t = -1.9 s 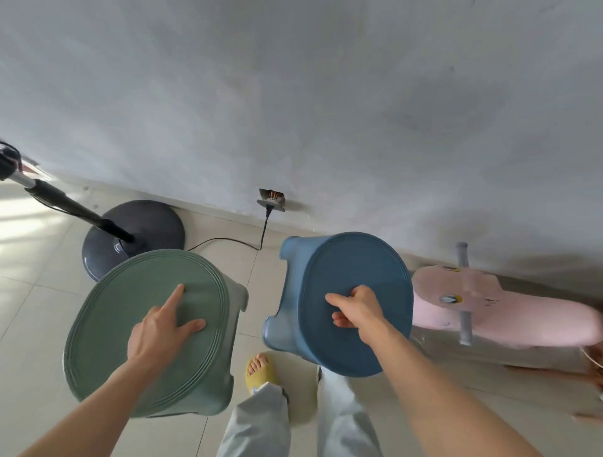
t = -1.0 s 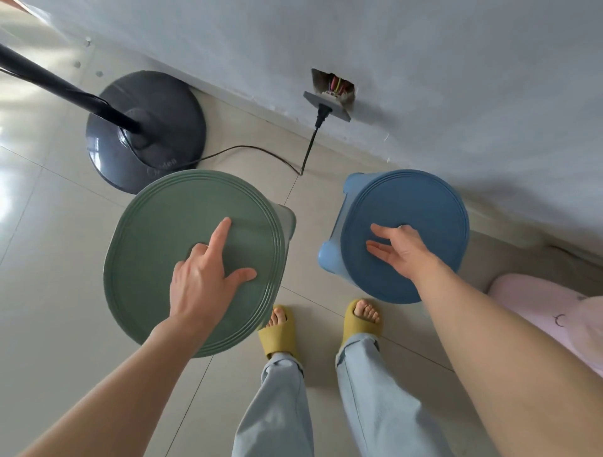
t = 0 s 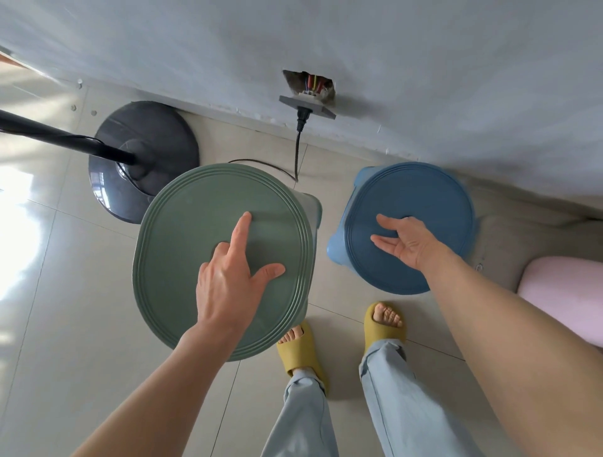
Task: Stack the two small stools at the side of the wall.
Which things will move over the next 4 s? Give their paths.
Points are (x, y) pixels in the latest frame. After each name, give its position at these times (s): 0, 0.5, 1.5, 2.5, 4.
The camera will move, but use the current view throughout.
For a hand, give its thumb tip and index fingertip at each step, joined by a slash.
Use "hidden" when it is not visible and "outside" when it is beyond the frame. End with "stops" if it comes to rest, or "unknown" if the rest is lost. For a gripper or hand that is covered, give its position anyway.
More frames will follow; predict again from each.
green plastic stool: (226, 260) (292, 239) (392, 226) (392, 234) (423, 224)
blue plastic stool: (407, 227) (395, 225) stops
left hand: (278, 256)/(240, 206) (410, 251)/(351, 162) (480, 236)/(456, 184) (379, 225)/(350, 192) (388, 360)/(347, 172)
right hand: (372, 216)/(383, 214) (442, 246)/(421, 233) (509, 295)/(509, 283) (444, 265)/(466, 258) outside

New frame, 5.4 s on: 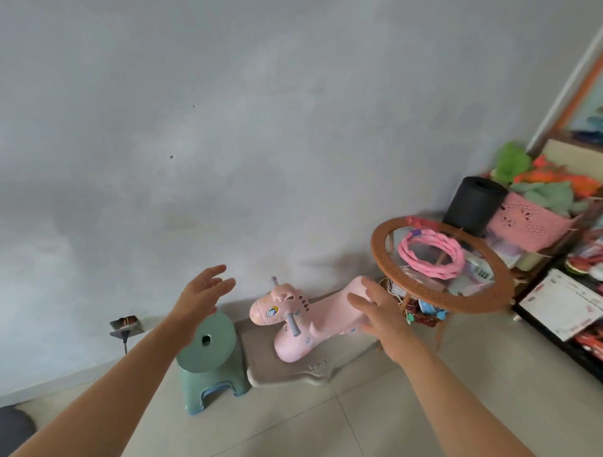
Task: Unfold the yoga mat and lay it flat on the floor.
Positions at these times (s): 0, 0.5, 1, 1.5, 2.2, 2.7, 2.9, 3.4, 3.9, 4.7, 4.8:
black yoga mat: (473, 207) (473, 207) (473, 207) (473, 207) (473, 207) (473, 207) (473, 207) (474, 204) (485, 207) (523, 239) (527, 243)
left hand: (235, 281)/(233, 264) (375, 239)/(371, 227) (422, 206)/(424, 203) (472, 215)/(468, 211) (521, 202)/(513, 198) (518, 186)/(508, 183) (508, 190)/(496, 190) (505, 234)/(490, 234) (510, 257)/(490, 249) (539, 223)/(515, 208) (540, 228)/(521, 217)
right hand: (342, 292)/(355, 275) (468, 278)/(475, 268) (498, 239)/(501, 237) (552, 242)/(557, 237) (581, 211)/(580, 209) (558, 191)/(554, 188) (532, 189)/(525, 186) (493, 198)/(482, 184) (511, 213)/(503, 201) (564, 259)/(550, 237) (567, 259)/(555, 241)

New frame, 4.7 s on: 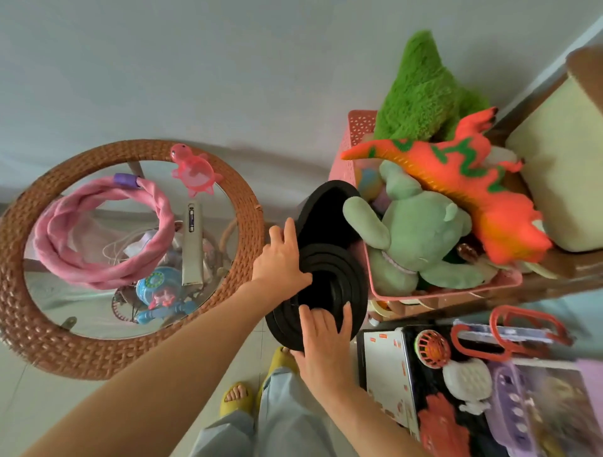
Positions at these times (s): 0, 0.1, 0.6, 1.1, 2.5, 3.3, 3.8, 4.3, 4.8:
black yoga mat: (318, 278) (315, 288) (291, 369) (310, 450) hidden hidden hidden outside outside
left hand: (312, 273)/(293, 218) (303, 284)/(289, 242) (274, 383)/(258, 342) outside unknown
right hand: (288, 367)/(301, 314) (283, 373)/(296, 326) (294, 424)/(332, 358) outside/(375, 424) unknown

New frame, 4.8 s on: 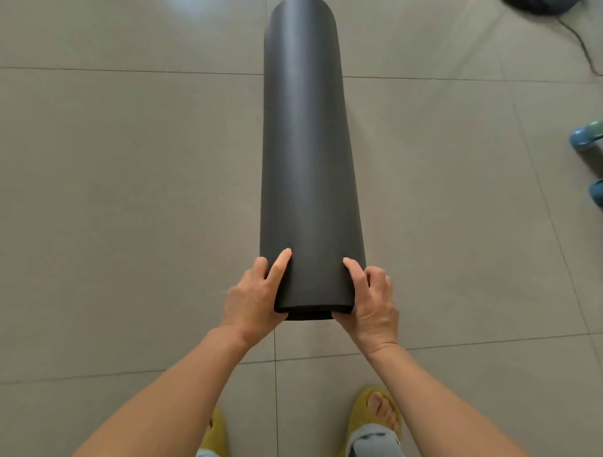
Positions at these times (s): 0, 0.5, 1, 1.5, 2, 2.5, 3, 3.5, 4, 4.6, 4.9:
black yoga mat: (308, 165) (312, 207) (307, 214) (292, 223) (261, 222) (266, 216) (283, 213) (292, 205) (269, 211) (174, 239) (121, 252)
left hand: (286, 310)/(286, 252) (304, 315)/(294, 260) (310, 309)/(313, 273) (307, 291)/(336, 269) (199, 301)/(199, 286) (290, 229)/(280, 227) (353, 269)/(353, 229) (302, 292)/(321, 265) (254, 277)/(272, 259) (120, 343)/(152, 306) (75, 359)/(98, 320)
right hand: (331, 318)/(343, 262) (341, 307)/(347, 263) (371, 254)/(370, 245) (334, 239)/(326, 246) (279, 260)/(301, 239) (305, 256)/(322, 236) (355, 242)/(385, 204) (373, 239)/(418, 197) (348, 246)/(384, 206) (253, 270)/(285, 222) (201, 284)/(236, 231)

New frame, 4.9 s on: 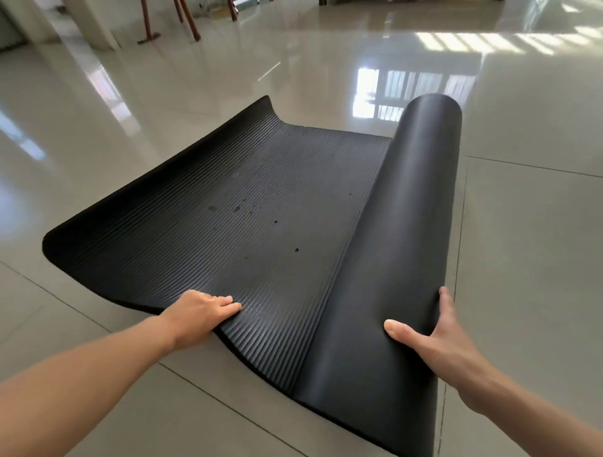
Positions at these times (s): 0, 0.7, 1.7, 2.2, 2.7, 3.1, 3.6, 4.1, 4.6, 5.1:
black yoga mat: (301, 250) (330, 253) (505, 285) (482, 284) (423, 276) (350, 249) (280, 243) (226, 226) (252, 227) (329, 257)
left hand: (200, 347)/(237, 318) (443, 280)/(422, 251) outside outside/(566, 444) (418, 422)/(463, 393) (280, 373)/(329, 342) (157, 345)/(213, 320) (170, 322)/(211, 293) (357, 275)/(354, 266) (484, 312)/(460, 281)
right hand: (382, 322)/(435, 277) (501, 353)/(530, 310) outside outside outside (554, 372)/(582, 308) (375, 327)/(427, 274) (328, 291)/(380, 244) (408, 307)/(429, 253) (512, 334)/(556, 295)

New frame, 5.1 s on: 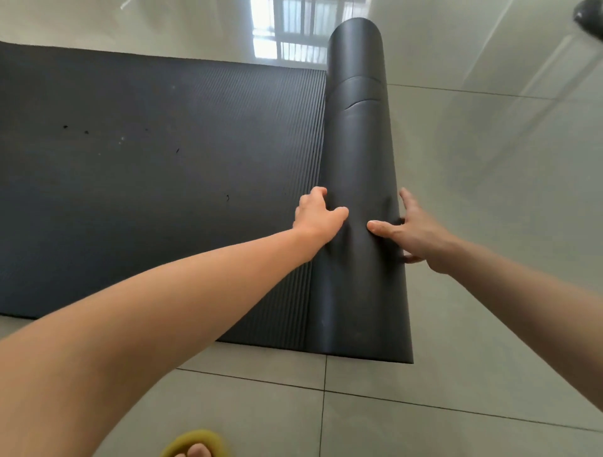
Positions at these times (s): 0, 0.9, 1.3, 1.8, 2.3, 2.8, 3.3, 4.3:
black yoga mat: (198, 188) (322, 191) (338, 194) (321, 199) (333, 204) (389, 205) (430, 206) (434, 170)
left hand: (344, 209)/(327, 189) (389, 325)/(395, 286) (376, 358)/(403, 294) (342, 359)/(382, 310) (336, 380)/(366, 316) (393, 384)/(431, 340) (496, 303)/(508, 293) (504, 240)/(499, 223)
right hand: (364, 222)/(397, 184) (520, 284)/(517, 234) (505, 279)/(550, 228) (509, 280)/(532, 225) (543, 307)/(530, 272) outside/(598, 276) (581, 312)/(581, 280) (514, 200)/(517, 185)

